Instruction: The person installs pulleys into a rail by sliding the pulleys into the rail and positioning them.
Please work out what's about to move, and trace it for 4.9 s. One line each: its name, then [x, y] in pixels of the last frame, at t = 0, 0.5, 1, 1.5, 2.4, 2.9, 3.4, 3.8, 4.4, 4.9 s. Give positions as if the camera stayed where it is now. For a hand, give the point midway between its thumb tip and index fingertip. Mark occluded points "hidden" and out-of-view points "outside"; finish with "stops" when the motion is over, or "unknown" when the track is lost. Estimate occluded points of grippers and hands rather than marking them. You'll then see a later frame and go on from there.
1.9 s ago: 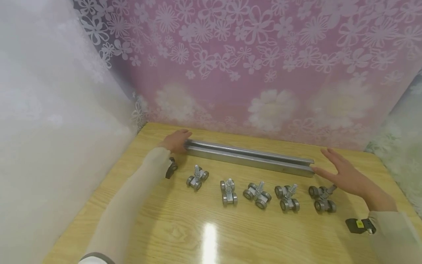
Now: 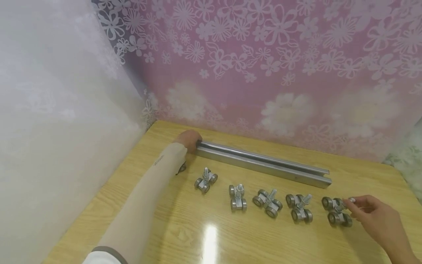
four-wheeled metal pulley: [337, 211] [337, 211] [351, 199] [351, 188] [338, 183] [336, 182] [333, 180] [326, 176] stops
right hand: [352, 201] [352, 199] [369, 189] [369, 176] [348, 171] [344, 169] [339, 168] [332, 165] stops

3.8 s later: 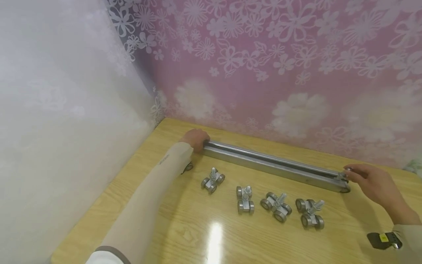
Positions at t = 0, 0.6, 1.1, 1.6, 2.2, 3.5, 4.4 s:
four-wheeled metal pulley: [341, 181] [340, 180] [341, 180] [338, 179] [308, 170] [275, 160] [264, 155]
right hand: [347, 170] [346, 170] [348, 170] [345, 169] [314, 162] [279, 154] [270, 149]

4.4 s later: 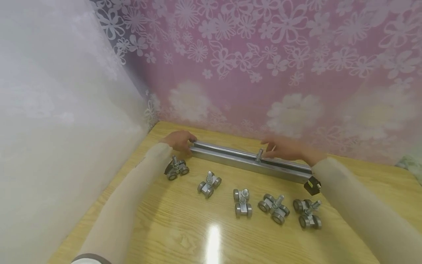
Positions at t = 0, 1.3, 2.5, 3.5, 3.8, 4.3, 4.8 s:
four-wheeled metal pulley: [258, 157] [258, 157] [258, 157] [248, 155] [236, 153] [224, 150] [214, 148]
left hand: [199, 147] [199, 147] [266, 149] [254, 147] [242, 145] [227, 141] [220, 141]
right hand: [265, 150] [333, 177] stops

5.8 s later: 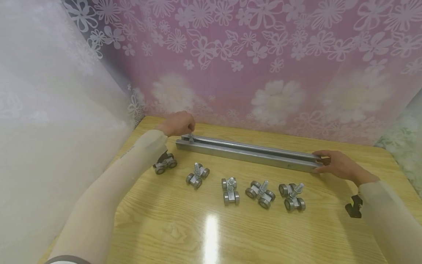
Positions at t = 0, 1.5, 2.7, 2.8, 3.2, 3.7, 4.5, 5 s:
left hand: [196, 132] [195, 129] [189, 142] stops
right hand: [315, 162] [315, 163] [316, 163] [316, 163] [316, 163] [321, 159] [302, 184] [300, 188]

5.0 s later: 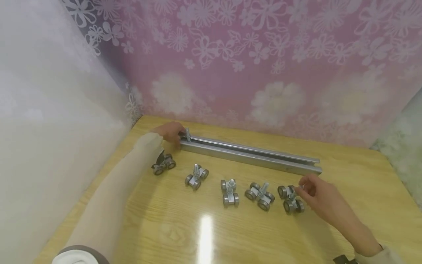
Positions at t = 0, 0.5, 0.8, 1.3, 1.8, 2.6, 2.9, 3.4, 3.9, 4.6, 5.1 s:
four-wheeled metal pulley: [291, 199] [291, 199] [292, 199] [324, 189] [345, 177] [332, 173] [329, 172] [326, 170] [324, 168] [311, 163] [304, 162]
right hand: [300, 188] [301, 189] [302, 189] [338, 179] [363, 167] [343, 161] [338, 159] [331, 158] [327, 157] [315, 155] [309, 154]

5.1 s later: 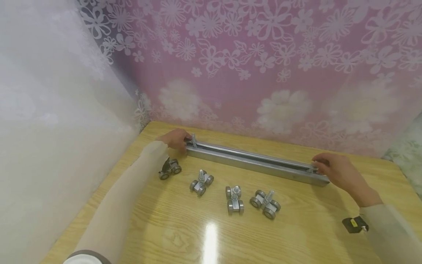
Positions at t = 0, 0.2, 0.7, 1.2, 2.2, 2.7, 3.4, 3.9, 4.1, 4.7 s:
four-wheeled metal pulley: [311, 170] [307, 170] [293, 167] [278, 163] [244, 155] [234, 152] [225, 150] [220, 149] [218, 148] [215, 147]
right hand: [316, 162] [312, 161] [298, 159] [282, 156] [247, 150] [236, 147] [227, 145] [221, 143] [219, 142] [215, 141]

